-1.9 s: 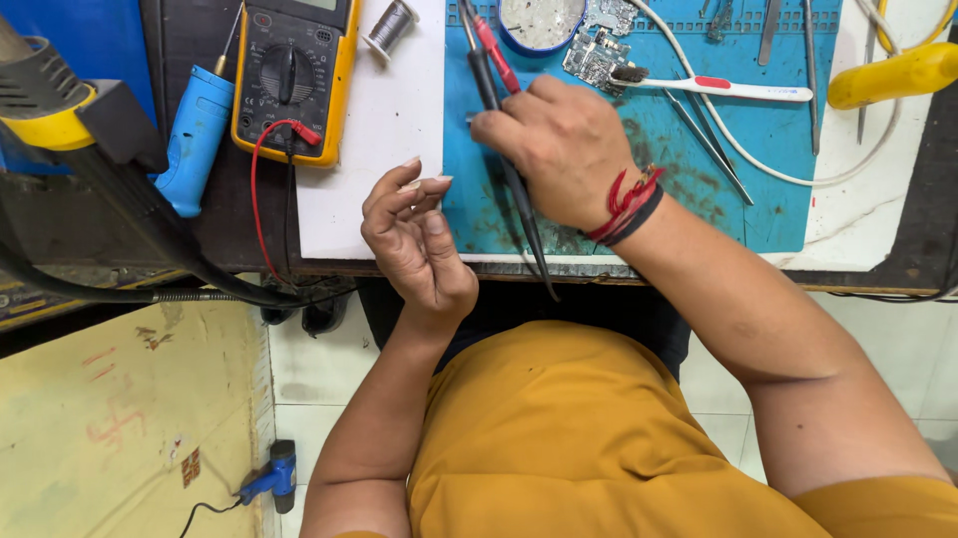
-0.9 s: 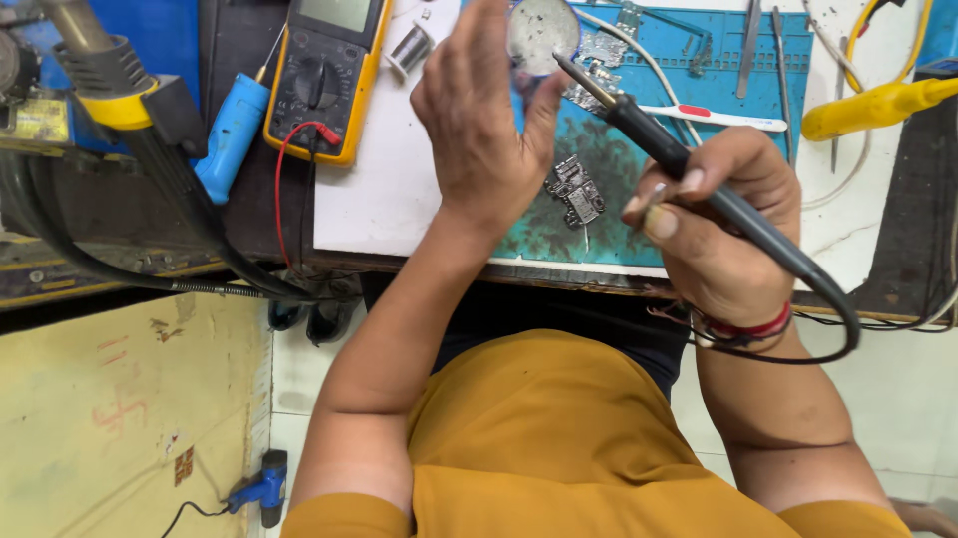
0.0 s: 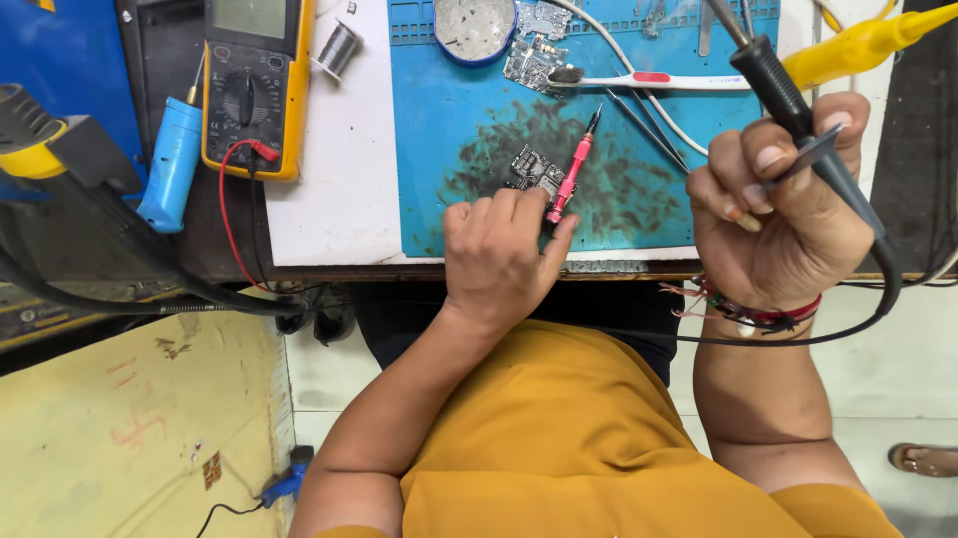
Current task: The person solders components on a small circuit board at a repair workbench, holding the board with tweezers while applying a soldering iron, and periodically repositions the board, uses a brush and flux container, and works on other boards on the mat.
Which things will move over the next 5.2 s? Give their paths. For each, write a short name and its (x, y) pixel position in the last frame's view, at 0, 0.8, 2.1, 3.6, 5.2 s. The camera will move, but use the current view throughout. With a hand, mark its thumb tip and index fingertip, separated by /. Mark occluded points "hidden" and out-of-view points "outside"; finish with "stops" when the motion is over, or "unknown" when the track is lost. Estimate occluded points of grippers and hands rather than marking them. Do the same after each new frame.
black soldering iron: (808, 142) (892, 137) (485, 128) (482, 177) hidden
red precision screwdriver: (572, 172) (712, 0) (680, 3) stops
blue silicone work mat: (584, 120) (584, 120) (600, 115) (590, 143) (573, 126)
small flat metal blade: (808, 152) (838, 127) (444, 91) (449, 164) hidden
left hand: (570, 224)/(543, 199) (669, 157)/(656, 89) (483, 283)/(480, 271) (395, 209)/(393, 140) (504, 259)/(503, 173)
right hand: (807, 178)/(825, 170) (817, 153)/(860, 146) (484, 108)/(464, 108) (486, 177)/(463, 171) unknown

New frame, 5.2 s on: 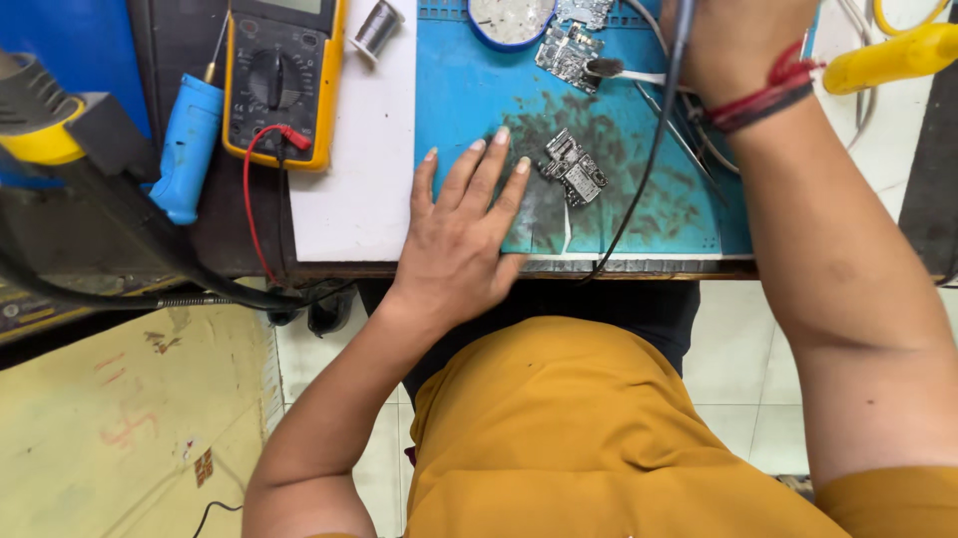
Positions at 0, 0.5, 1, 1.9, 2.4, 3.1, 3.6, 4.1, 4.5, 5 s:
black soldering iron: hidden (791, 89) (636, 225) (675, 265) (671, 265) (669, 265) (671, 266) (670, 264) (667, 264) (683, 260)
small black circuit board with metal shield: (572, 167) (572, 167) (555, 180) stops
left hand: (520, 254)/(523, 166) (556, 231)/(511, 155) (571, 234)/(520, 141) (546, 213)/(529, 147) (549, 211)/(536, 149) stops

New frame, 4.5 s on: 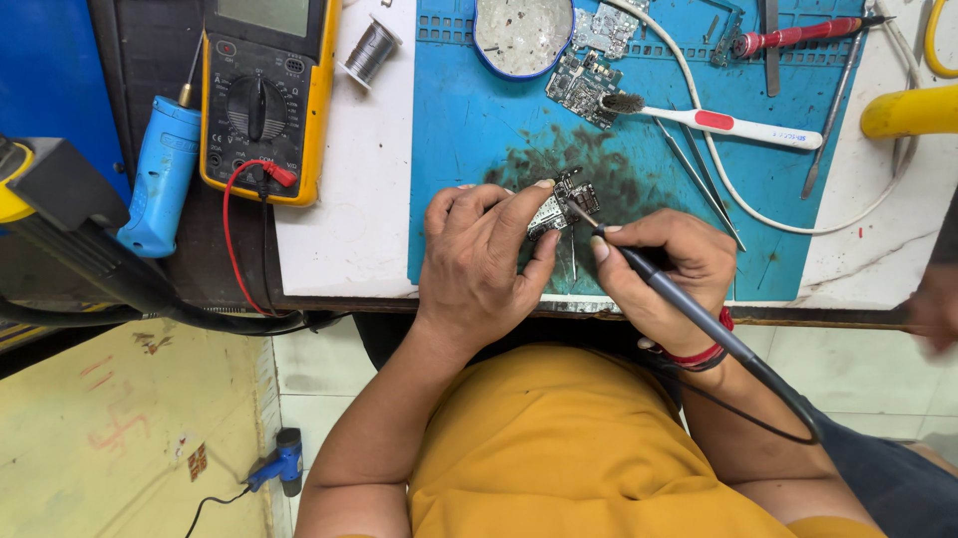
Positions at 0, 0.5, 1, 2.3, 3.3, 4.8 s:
black soldering iron: (674, 296) (690, 291) (641, 299) (697, 310) (516, 228) (549, 263)
small black circuit board with metal shield: (560, 205) (560, 201) (559, 191) (560, 184) (548, 189) (548, 189)
left hand: (552, 232)/(545, 177) (551, 230)/(543, 176) (553, 220)/(544, 165) (552, 211)/(543, 158) (524, 259)/(543, 259) (555, 280)/(554, 279)
right hand: (602, 243)/(612, 236) (618, 236)/(630, 229) (625, 239)/(638, 233) (678, 263)/(693, 251) (680, 191)/(704, 178) (721, 206)/(718, 221)

